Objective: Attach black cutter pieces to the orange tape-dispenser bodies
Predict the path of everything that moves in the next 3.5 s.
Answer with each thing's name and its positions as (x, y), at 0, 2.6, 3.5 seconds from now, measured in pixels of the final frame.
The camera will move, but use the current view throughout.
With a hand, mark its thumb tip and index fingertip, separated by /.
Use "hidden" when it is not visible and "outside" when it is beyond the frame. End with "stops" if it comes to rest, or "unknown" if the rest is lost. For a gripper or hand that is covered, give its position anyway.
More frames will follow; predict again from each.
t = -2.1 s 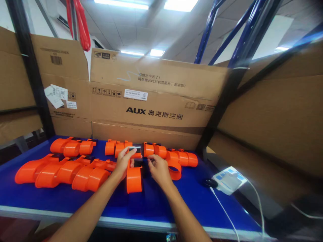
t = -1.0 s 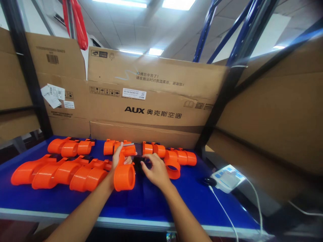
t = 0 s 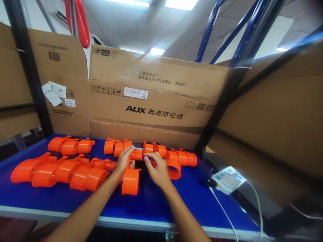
orange tape-dispenser body: (131, 179) (125, 168) (147, 156)
left hand: (134, 146)/(136, 152) (126, 143)/(126, 146) (149, 168)/(145, 143)
right hand: (146, 157)/(144, 155) (136, 167)/(136, 165) (146, 164)/(151, 146)

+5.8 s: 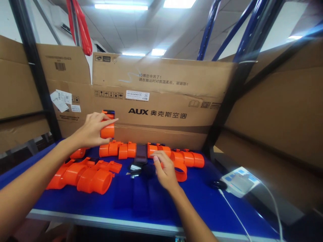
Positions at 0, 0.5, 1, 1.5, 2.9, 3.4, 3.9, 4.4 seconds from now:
orange tape-dispenser body: (107, 128) (148, 171) (143, 174) (141, 180) (128, 167) (130, 168) (132, 169) (140, 183)
black cutter piece: (110, 112) (152, 146) (147, 148) (145, 152) (135, 145) (135, 146) (136, 146) (143, 153)
left hand: (110, 137)/(117, 119) (151, 187)/(162, 163) (145, 152)/(144, 144) (143, 154)/(143, 146) (129, 144)/(133, 151) (129, 146)/(131, 152) (131, 147)/(131, 152) (141, 154)/(141, 151)
right hand: (155, 157)/(150, 156) (152, 155)/(150, 157) (149, 156)/(146, 161) (148, 162)/(146, 161) (149, 168)/(147, 169) (143, 172)/(143, 174) (144, 175)/(144, 178) (147, 162)/(149, 154)

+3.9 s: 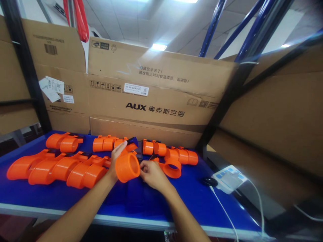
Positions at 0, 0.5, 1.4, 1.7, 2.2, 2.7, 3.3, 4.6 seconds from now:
orange tape-dispenser body: (128, 165) (135, 179) (140, 183) (140, 183) (135, 180) (138, 180) (135, 179) (131, 184)
black cutter piece: (132, 142) (139, 149) (142, 153) (142, 153) (139, 150) (140, 151) stops
left hand: (127, 142)/(127, 147) (138, 150)/(137, 147) (142, 154)/(141, 155) (142, 155)/(141, 154) (138, 151)/(138, 148) (140, 151)/(141, 150) (139, 150)/(139, 148) (141, 154)/(140, 153)
right hand: (139, 171)/(139, 173) (142, 159)/(145, 150) (147, 159)/(144, 154) (147, 159)/(144, 153) (145, 161)/(144, 149) (146, 162)/(144, 151) (146, 160)/(145, 150) (149, 158)/(144, 156)

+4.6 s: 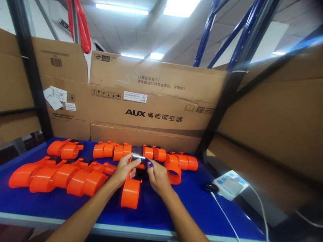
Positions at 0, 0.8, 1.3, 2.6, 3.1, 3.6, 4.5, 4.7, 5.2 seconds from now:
orange tape-dispenser body: (131, 191) (132, 188) (132, 188) (133, 191) (131, 187) (129, 183) (131, 193) stops
black cutter piece: (139, 159) (135, 156) (136, 157) (138, 160) (141, 165) (143, 173) hidden hidden hidden
right hand: (149, 164)/(143, 162) (149, 162)/(147, 161) (148, 166)/(146, 165) (145, 165)/(142, 157) (146, 165)/(146, 161) (141, 172)/(141, 171) (148, 162)/(146, 162) stops

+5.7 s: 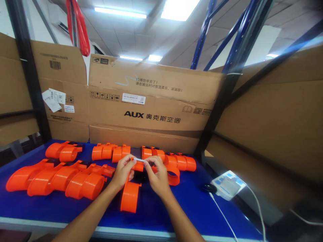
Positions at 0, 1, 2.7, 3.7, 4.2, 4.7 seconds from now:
orange tape-dispenser body: (130, 194) (126, 191) (143, 162) (101, 154) (84, 151) (84, 151)
orange tape-dispenser body: (63, 179) (63, 179) (63, 179) (63, 179) (63, 179) (92, 177)
left hand: (136, 159)/(136, 161) (132, 157)/(133, 157) (132, 159)/(129, 144) unknown
right hand: (146, 162)/(145, 162) (150, 160)/(149, 160) (141, 174)/(146, 153) (150, 166)/(142, 156) stops

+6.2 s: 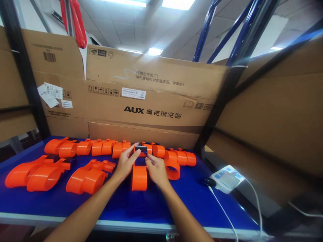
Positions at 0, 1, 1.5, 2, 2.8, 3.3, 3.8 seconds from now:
orange tape-dispenser body: (139, 175) (131, 173) (130, 173) (129, 173) (138, 179) (137, 184) (135, 182)
left hand: (139, 150)/(139, 142) (134, 147)/(135, 154) unknown
right hand: (145, 158)/(140, 154) (144, 158)/(142, 159) (148, 161)/(145, 162) (155, 173)/(153, 175) (143, 157)/(143, 154) (145, 160)/(144, 160) (143, 161)/(141, 152)

